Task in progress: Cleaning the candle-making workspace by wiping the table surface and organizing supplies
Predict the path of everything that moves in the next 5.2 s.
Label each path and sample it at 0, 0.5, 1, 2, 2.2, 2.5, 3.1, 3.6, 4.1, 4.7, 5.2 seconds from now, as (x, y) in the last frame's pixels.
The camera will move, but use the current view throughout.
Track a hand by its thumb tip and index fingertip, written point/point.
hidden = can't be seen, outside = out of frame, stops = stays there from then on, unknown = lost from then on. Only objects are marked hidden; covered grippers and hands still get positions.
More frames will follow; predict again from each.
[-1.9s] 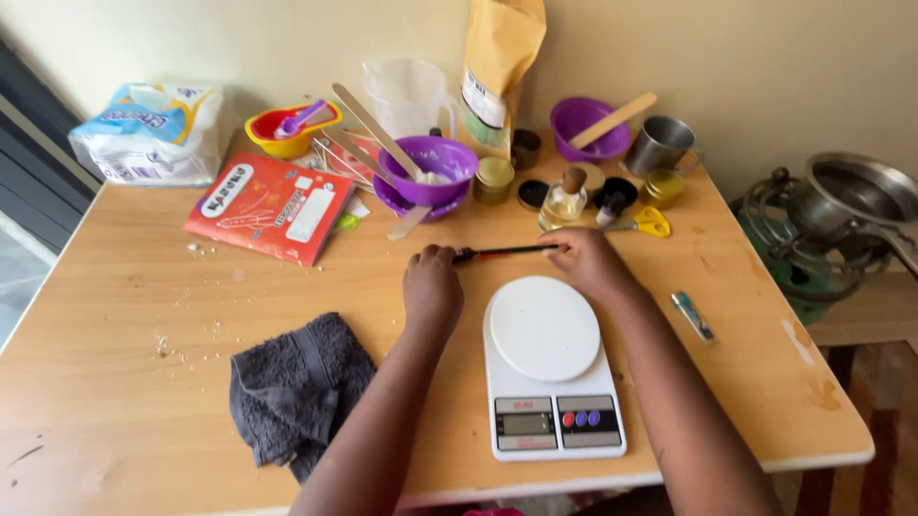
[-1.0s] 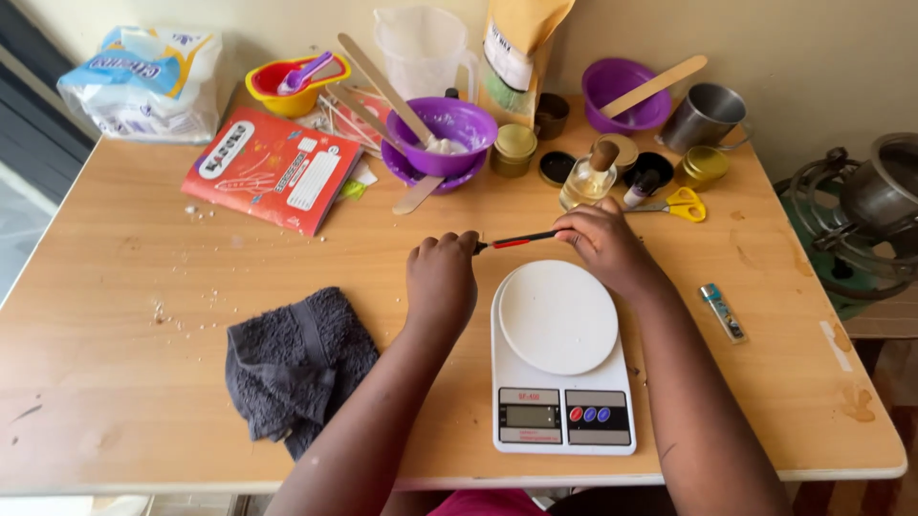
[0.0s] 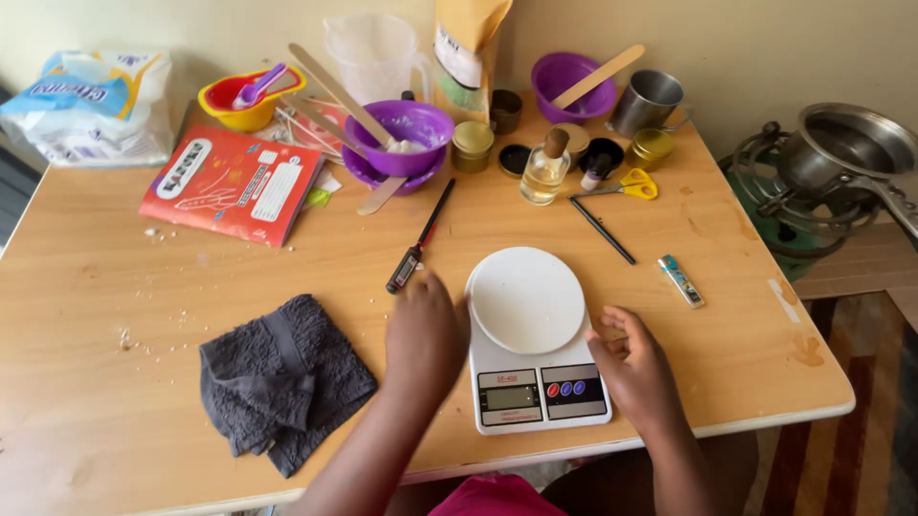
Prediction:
black and red digital thermometer: (413, 258) (413, 258) (413, 258) (386, 239) stops
white digital kitchen scale: (534, 340) (496, 283) (481, 253) (473, 232) stops
dark grey towel: (283, 381) (283, 381) (283, 381) (283, 381) (283, 381) (307, 377) (391, 310) (514, 231) (584, 182) (653, 153) (764, 292)
left hand: (467, 297)/(427, 275) (465, 290)/(442, 264) (456, 265)/(431, 234) (372, 252)/(379, 245) (342, 247)/(344, 227) (334, 336)/(288, 315) (356, 292)/(323, 241) (372, 184)/(372, 175) (547, 19)/(448, 99) (613, 68)/(605, 57) (593, 212)/(564, 208)
right hand: (589, 335)/(603, 311) (528, 283)/(547, 254) (503, 266)/(527, 230) (518, 238)/(533, 208) (518, 240)/(529, 208) (524, 253)/(527, 218) (429, 345)/(424, 319) (593, 167)/(595, 164) (689, 80)/(691, 78) (662, 196)/(717, 185) (874, 223)/(851, 187)

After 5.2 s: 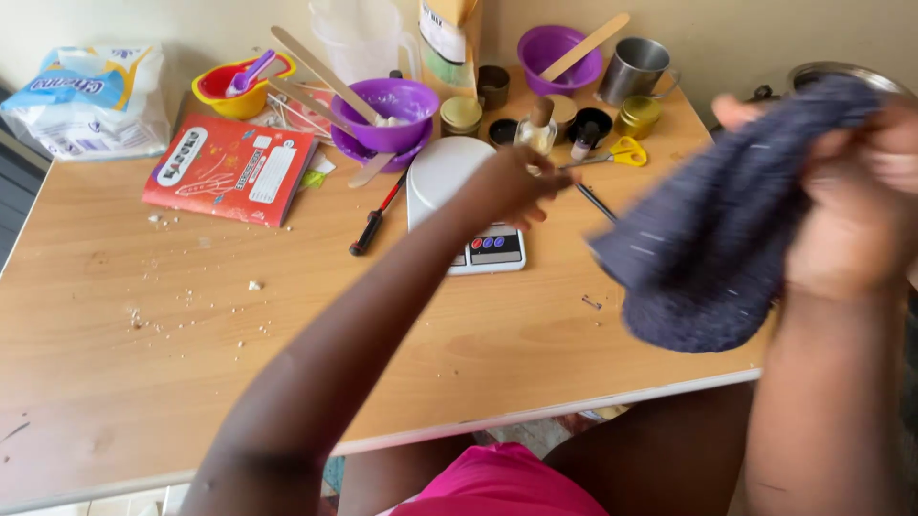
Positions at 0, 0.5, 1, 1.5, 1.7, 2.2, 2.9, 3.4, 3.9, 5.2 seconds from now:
dark grey towel: (724, 222) (830, 321) (737, 234) (723, 287) (753, 268) (700, 203) (693, 244) (682, 207) (700, 186) (733, 217)
blue lighter: (670, 240) (670, 240) (670, 240) (670, 240) (670, 240) (670, 240) (670, 240) (670, 240) (670, 240) (568, 252)
yellow-handled scissors: (615, 155) (615, 155) (615, 155) (615, 155) (633, 149) (642, 191) (360, 243) (373, 227) (375, 259) (375, 259)
left hand: (575, 172)/(548, 172) (633, 229)/(651, 219) (637, 266)/(642, 256) (610, 217)/(608, 216) (616, 181)/(613, 175) (625, 213)/(621, 201) (368, 252)/(355, 247) (375, 231)/(345, 212) (571, 282)/(583, 239) (558, 258)/(558, 257)
right hand: (822, 146)/(806, 118) (822, 276)/(857, 260) (719, 197)/(734, 185) (674, 270)/(671, 244) (713, 243)/(726, 219) (668, 191)/(658, 171) (664, 227)/(650, 203) (653, 201)/(638, 177) (664, 173)/(654, 154) (704, 191)/(709, 174)

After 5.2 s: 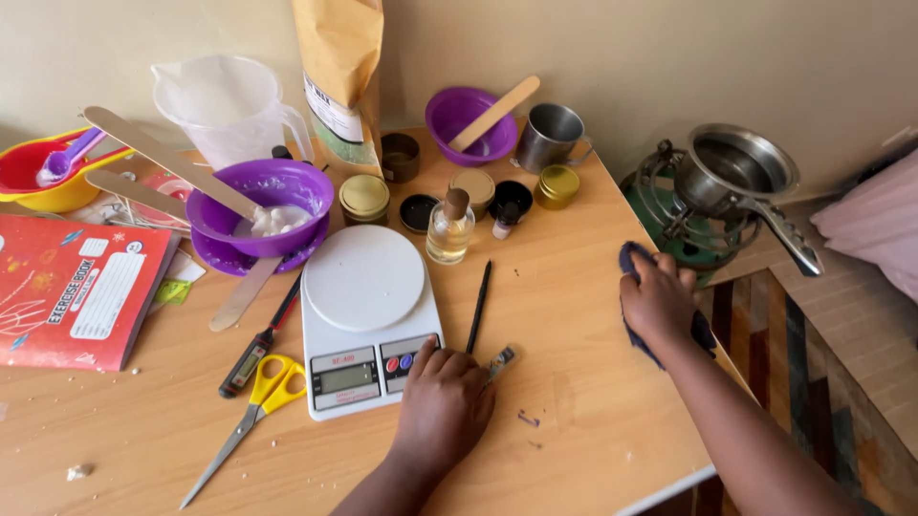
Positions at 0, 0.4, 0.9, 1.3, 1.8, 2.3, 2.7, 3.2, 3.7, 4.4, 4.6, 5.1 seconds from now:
dark grey towel: (660, 304) (613, 218) (594, 291) (646, 320) (580, 346) (592, 298) (636, 327) (583, 281) (659, 323) (616, 353) (669, 309) (572, 292)
small dark bottle with black cap: (505, 219) (505, 219) (505, 219) (505, 219) (505, 219) (505, 219) (508, 235) (513, 263) (120, 339) (184, 264) (184, 272) (193, 277)
left hand: (487, 385)/(486, 381) (486, 379)/(482, 379) (486, 385)/(485, 379) (487, 382)/(485, 378) (489, 383)/(483, 373) (524, 301)/(492, 260) (511, 242)/(488, 230) (529, 275)/(509, 272) (170, 352)/(146, 349) (213, 279)/(193, 283) (212, 285)/(186, 287) (140, 310)/(123, 293)
right hand: (630, 278)/(632, 255) (589, 202)/(586, 190) (560, 290)/(544, 263) (605, 294)/(611, 273) (543, 344)/(523, 317) (549, 293)/(543, 277) (600, 319)/(592, 297) (541, 270)/(535, 252) (627, 315)/(618, 295) (579, 347)/(559, 321) (632, 290)/(627, 270) (534, 291)/(514, 263)

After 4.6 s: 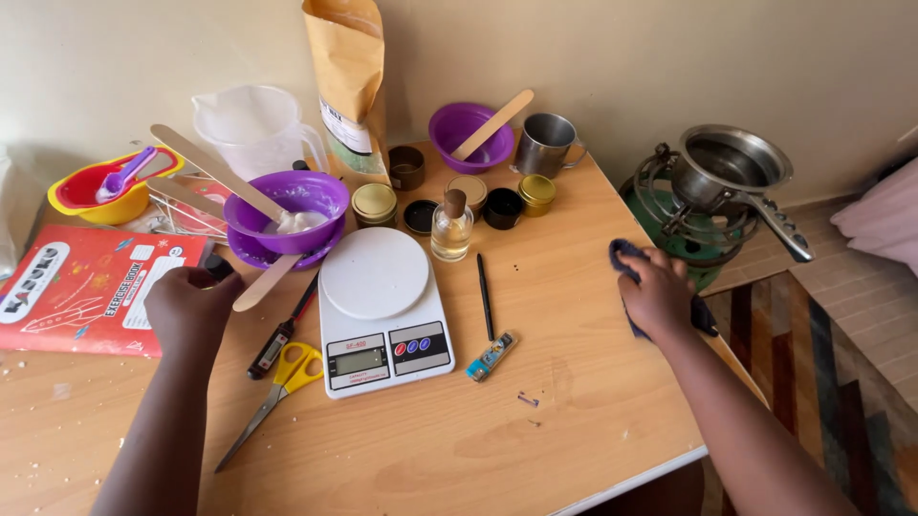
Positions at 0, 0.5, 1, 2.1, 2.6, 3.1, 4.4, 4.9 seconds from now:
thin black probe cover: (485, 297) (485, 297) (485, 297) (485, 297) (485, 297) (485, 297) (482, 266) (280, 373)
dark grey towel: (660, 294) (565, 280) (549, 263) (625, 330) (559, 281) (660, 339) (614, 304) (516, 299)
blue lighter: (491, 357) (491, 357) (491, 357) (491, 357) (488, 357) (497, 369) (172, 404) (172, 404)
left hand: (239, 281)/(217, 284) (180, 294)/(167, 281) (373, 354)/(375, 344) (425, 390)/(435, 384) (467, 381)/(471, 372) (480, 401)/(480, 370) (485, 311)/(484, 315) (296, 395)/(288, 424)
right hand: (623, 277)/(619, 260) (529, 280)/(510, 256) (504, 248)/(501, 229) (588, 320)/(573, 287) (526, 280)/(506, 256) (625, 325)/(608, 296) (560, 280)/(567, 261) (471, 303)/(460, 276)

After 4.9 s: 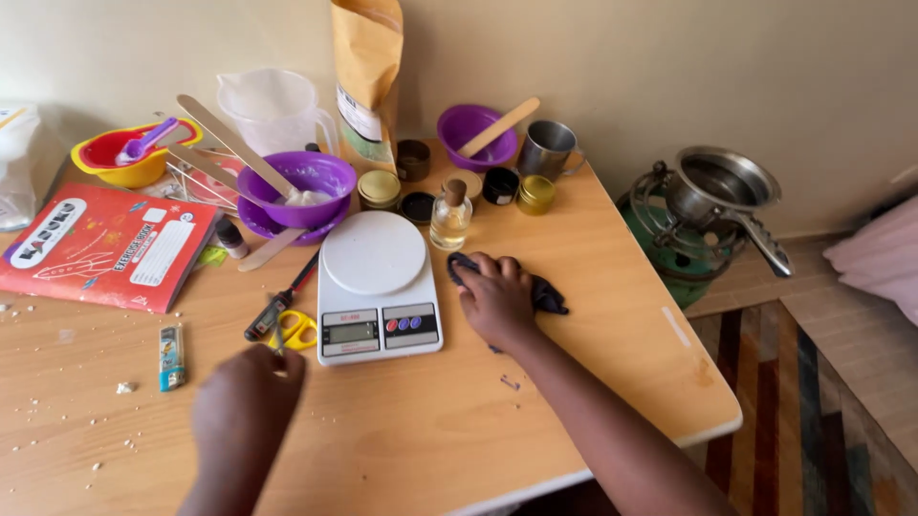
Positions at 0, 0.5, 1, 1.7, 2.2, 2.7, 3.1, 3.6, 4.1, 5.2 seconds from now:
thin black probe cover: (278, 337) (237, 303) (238, 331) stops
dark grey towel: (509, 291) (571, 344) (615, 264) (559, 303) (600, 266) (518, 341) (566, 305) (515, 258) (519, 313) (634, 287)
left hand: (292, 358)/(281, 386) (243, 324)/(231, 346) (452, 366)/(430, 389) (522, 403)/(530, 400) (530, 408)/(529, 399) (395, 389)/(395, 388) (20, 184)/(29, 186) (73, 170)/(65, 151) (48, 162)/(64, 154) (440, 388)/(447, 391)
right hand: (466, 291)/(457, 265) (527, 337)/(516, 312) (587, 239)/(585, 229) (526, 299)/(511, 282) (569, 248)/(563, 236) (490, 354)/(468, 328) (536, 299)/(531, 274) (519, 270)/(518, 248) (532, 323)/(515, 300) (612, 259)/(613, 256)

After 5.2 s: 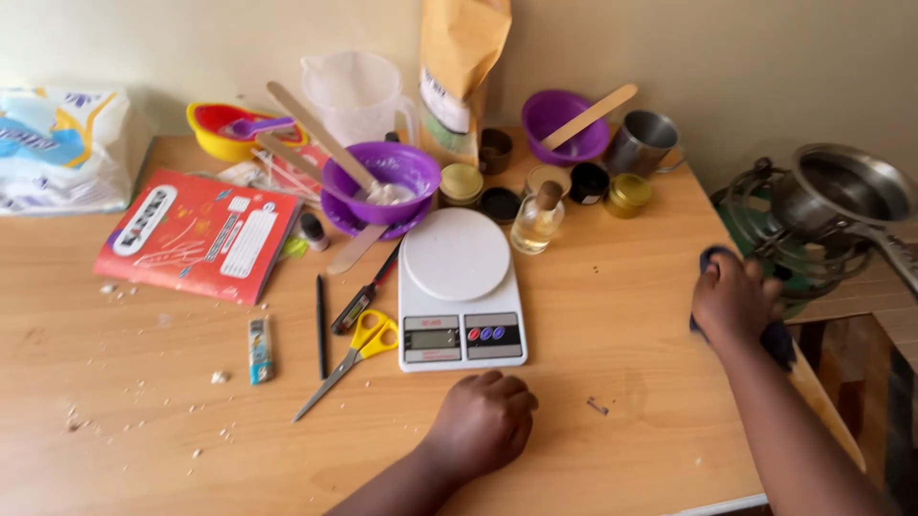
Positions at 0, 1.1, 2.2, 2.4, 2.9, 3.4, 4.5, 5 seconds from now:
dark grey towel: (742, 308) (697, 292) (743, 293) (685, 278) (610, 335) stops
left hand: (528, 408)/(534, 411) (502, 384)/(499, 387) (510, 376)/(515, 378) (508, 374)/(513, 376) (504, 377)/(512, 381) (504, 391)/(516, 393) stops
right hand: (713, 272)/(712, 268) (670, 263)/(667, 250) (713, 262)/(714, 251) (649, 253)/(646, 241) (718, 327)/(711, 310) (798, 338)/(773, 338) (802, 347)/(776, 345) (773, 342)/(772, 332)

